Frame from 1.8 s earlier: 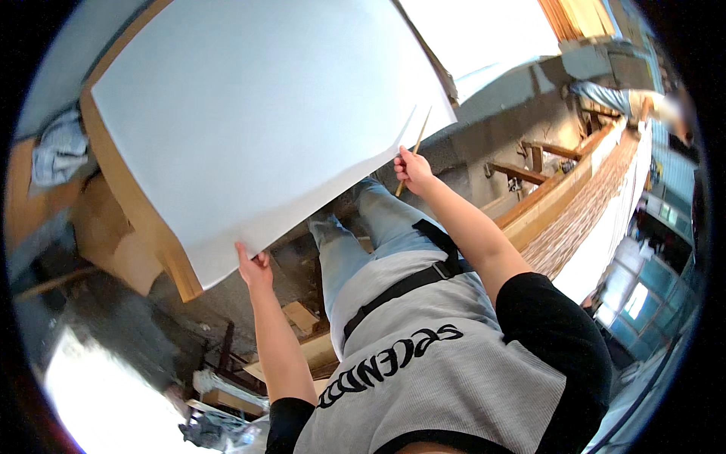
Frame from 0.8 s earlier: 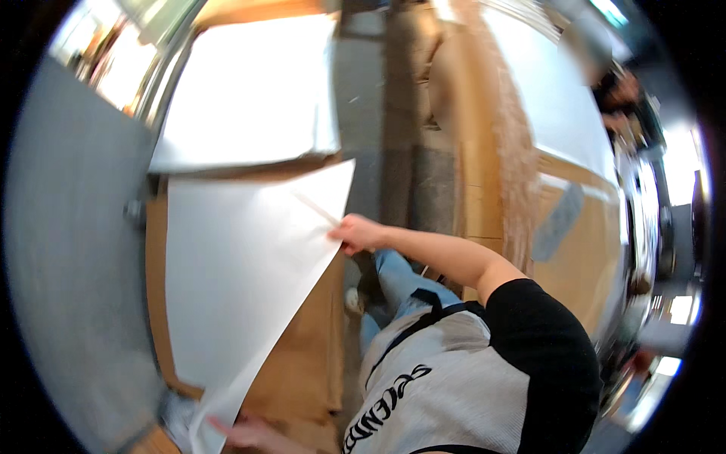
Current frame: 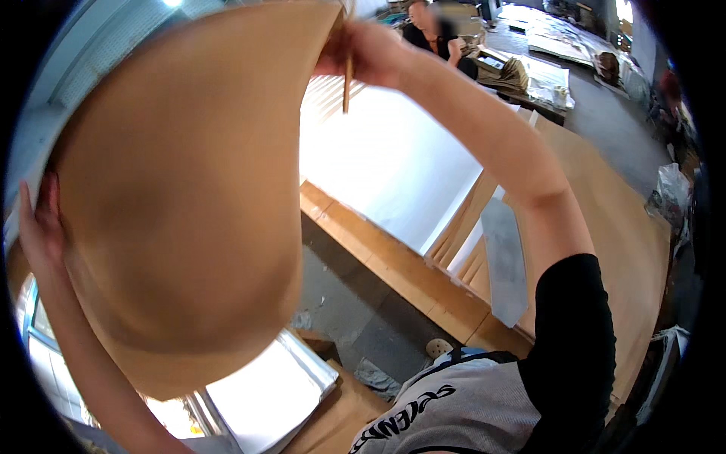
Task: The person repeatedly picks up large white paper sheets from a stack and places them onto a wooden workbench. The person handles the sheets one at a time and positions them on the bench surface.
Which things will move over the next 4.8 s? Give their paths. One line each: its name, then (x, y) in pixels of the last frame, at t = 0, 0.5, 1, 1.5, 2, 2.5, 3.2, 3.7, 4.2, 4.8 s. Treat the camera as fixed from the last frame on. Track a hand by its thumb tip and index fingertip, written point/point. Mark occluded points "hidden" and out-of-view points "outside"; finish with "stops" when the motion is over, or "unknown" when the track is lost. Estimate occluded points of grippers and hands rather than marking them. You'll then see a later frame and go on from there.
large white paper sheet: (25, 199) (460, 45) (433, 155) (439, 179) (438, 179) (440, 180) (444, 179) (439, 176) (430, 188) (421, 197)
bunch of brown kraft paper sheets: (193, 193) (278, 128) (327, 99) (330, 126) (330, 125) (328, 132) (330, 136) (330, 129) (318, 135) (320, 126)
thin wooden stick: (347, 62) (601, 96) (456, 259) (450, 275) (452, 277) (451, 275) (453, 285) (446, 278) (446, 280) (441, 275)
left hand: (26, 185)/(37, 172) (195, 73)/(209, 61) (330, 170)/(336, 171) (333, 187)/(336, 187) (329, 185)/(333, 183) (304, 180)/(306, 185) (305, 179)/(306, 185) (304, 181)/(305, 186) (314, 190)/(315, 182) (315, 192)/(318, 186)
right hand: (330, 21)/(300, 35) (570, 86)/(581, 65) (449, 245)/(453, 244) (444, 261)/(451, 265) (447, 263)/(449, 267) (451, 262)/(454, 263) (457, 270)/(459, 270) (449, 263)/(453, 263) (445, 266)/(451, 266) (436, 261)/(442, 262)

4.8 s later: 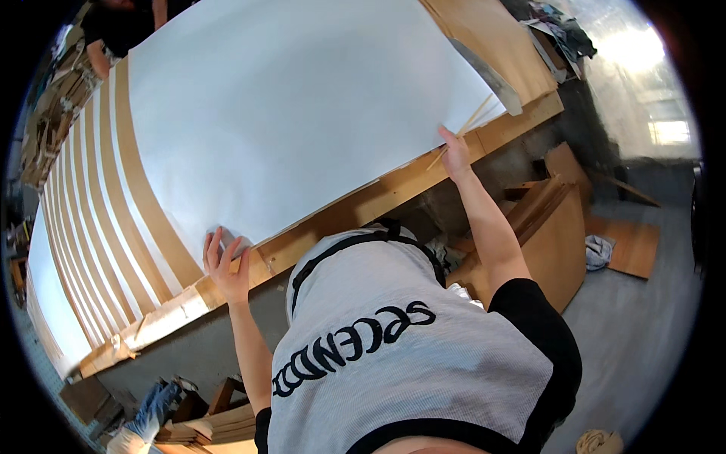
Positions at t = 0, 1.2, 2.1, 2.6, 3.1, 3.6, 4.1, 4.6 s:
large white paper sheet: (295, 113) (305, 86) (276, 85) (281, 75) stops
bunch of brown kraft paper sheets: (138, 187) (138, 153) (134, 183) (134, 183) (134, 183) (134, 183) (134, 183) hidden
thin wooden stick: (461, 132) (472, 136) (236, 192) (202, 243) (274, 195) (420, 208) (493, 239) (532, 217)
left hand: (244, 252)/(239, 242) (246, 247)/(240, 237) (224, 254)/(240, 260) (229, 260)/(247, 267) (223, 263)/(239, 271) (315, 227)/(325, 243) (471, 197)/(465, 208) (529, 161)/(524, 168)
right hand: (443, 128)/(438, 125) (454, 130)/(453, 139) (249, 189)/(245, 186) (211, 240)/(208, 235) (280, 203)/(282, 197) (426, 216)/(425, 216) (496, 244)/(491, 244) (534, 223)/(530, 223)

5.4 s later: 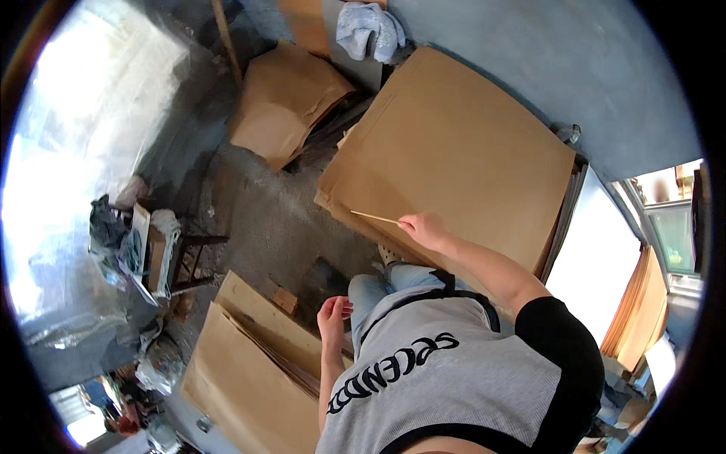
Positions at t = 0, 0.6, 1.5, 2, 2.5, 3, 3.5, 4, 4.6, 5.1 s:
thin wooden stick: (391, 221) (396, 132) (419, 137) (404, 135) (404, 149) (413, 153) (436, 181) (489, 291) (502, 286) (493, 295)
bunch of brown kraft paper sheets: (465, 159) (465, 159) (465, 159) (465, 159) (465, 159) (465, 159) (460, 179) (460, 187) (457, 207) (443, 203)
left hand: (339, 300)/(347, 301) (319, 196)/(323, 202) (298, 181)/(300, 187) (311, 173)/(314, 179) (341, 163)/(341, 166) (368, 157)/(367, 156) (370, 150)/(368, 151) (356, 207)/(368, 211) (383, 231)/(383, 238) (391, 241)/(390, 247)
right hand: (403, 224)/(403, 225) (402, 138)/(395, 132) (422, 143)/(419, 137) (414, 145)/(409, 138) (410, 160)/(406, 154) (414, 161)/(413, 156) (438, 195)/(439, 187) (489, 305)/(493, 298) (505, 300)/(505, 290) (500, 309)/(497, 300)

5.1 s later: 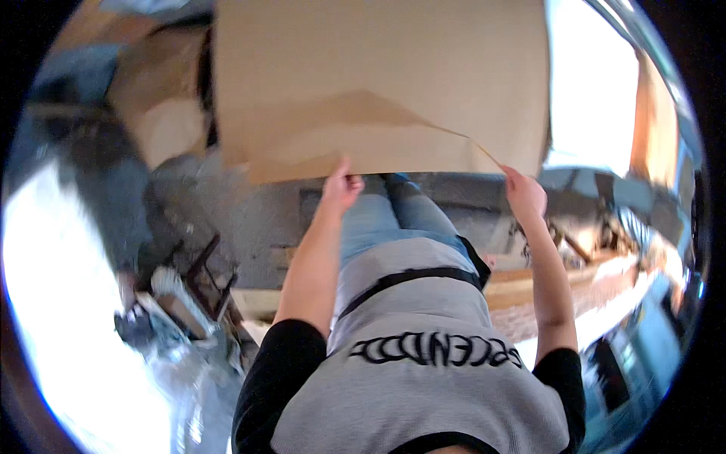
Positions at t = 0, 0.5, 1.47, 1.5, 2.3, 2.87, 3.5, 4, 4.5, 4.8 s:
thin wooden stick: (497, 163) (391, 145) (556, 146) (556, 141) (557, 133) (624, 130) (276, 132) (334, 180) (545, 148) (556, 134)
bunch of brown kraft paper sheets: (380, 74) (384, 77) (444, 48) (447, 49) (452, 44) (425, 41) (383, 115) (242, 112) (279, 99) (298, 89)
large white paper sheet: (590, 91) (590, 91) (590, 91) (590, 91) (590, 91) (614, 85) (464, 47) (412, 42) (411, 52) (416, 48)
left hand: (345, 158)/(350, 163) (358, 156)/(360, 161) (315, 166)/(319, 169) (314, 166)/(318, 169) (312, 169)/(314, 175) (330, 162)/(334, 169) (357, 160)/(359, 156) (351, 159)/(361, 150) (333, 160)/(344, 151) (326, 161)/(336, 151)
right hand: (513, 180)/(505, 167) (410, 156)/(399, 144) (544, 155)/(544, 161) (545, 152)/(545, 158) (548, 140)/(547, 145) (616, 122)/(610, 126) (294, 145)/(296, 135) (375, 188)/(377, 183) (534, 145)/(531, 144) (545, 126)/(544, 128)

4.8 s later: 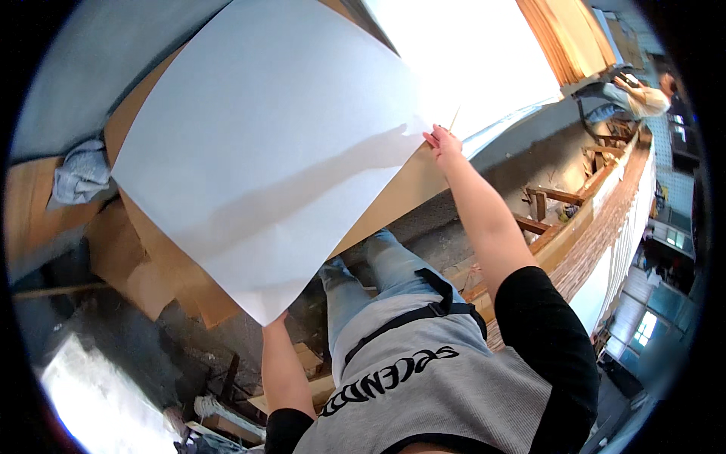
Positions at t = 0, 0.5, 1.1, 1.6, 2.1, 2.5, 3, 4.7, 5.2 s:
thin wooden stick: (451, 125) (444, 160) (444, 170) (445, 177) (440, 189) (418, 193) (419, 202) (664, 349) (634, 408)
bunch of brown kraft paper sheets: (181, 267) (186, 259) (185, 245) (188, 252) (163, 238) (148, 230) (147, 223) hidden (666, 345)
large white paper sheet: (272, 148) (296, 150) (290, 155) (294, 161) (286, 160) (284, 156) (286, 154) hidden hidden
left hand: (255, 285)/(261, 270) (294, 297)/(293, 295) (248, 294)/(253, 295) (241, 297)/(247, 298) (246, 288)/(254, 288) (239, 289)/(249, 288) (225, 307)/(235, 306) unknown
right hand: (435, 127)/(438, 128) (465, 157)/(459, 159) (460, 168)/(452, 171) (459, 175)/(454, 179) (429, 207)/(422, 214) (403, 204)/(398, 213) (398, 211)/(398, 220) (669, 338)/(671, 331) unknown

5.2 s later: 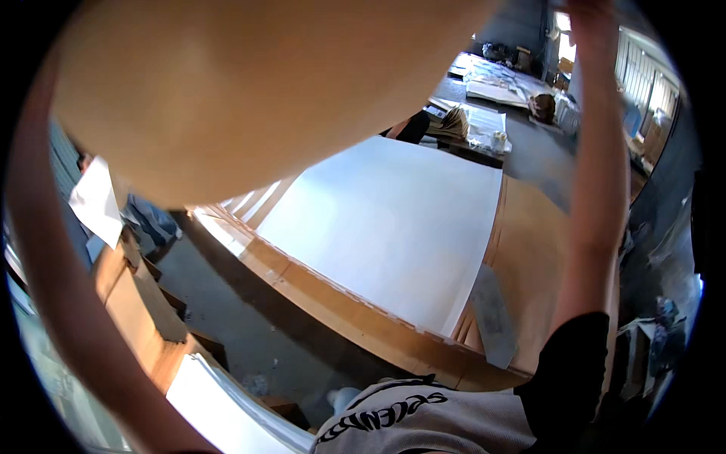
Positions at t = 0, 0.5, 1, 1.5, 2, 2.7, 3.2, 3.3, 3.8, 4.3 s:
thin wooden stick: (401, 107) (537, 72) (596, 66) (548, 238) (481, 333) (469, 342) (468, 338) (469, 341) (476, 341) (467, 344)
bunch of brown kraft paper sheets: (250, 79) (393, 61) (391, 78) (422, 58) (324, 153) (315, 189) stops
large white paper sheet: hidden hidden outside outside (405, 202) (392, 216) (383, 216) stops

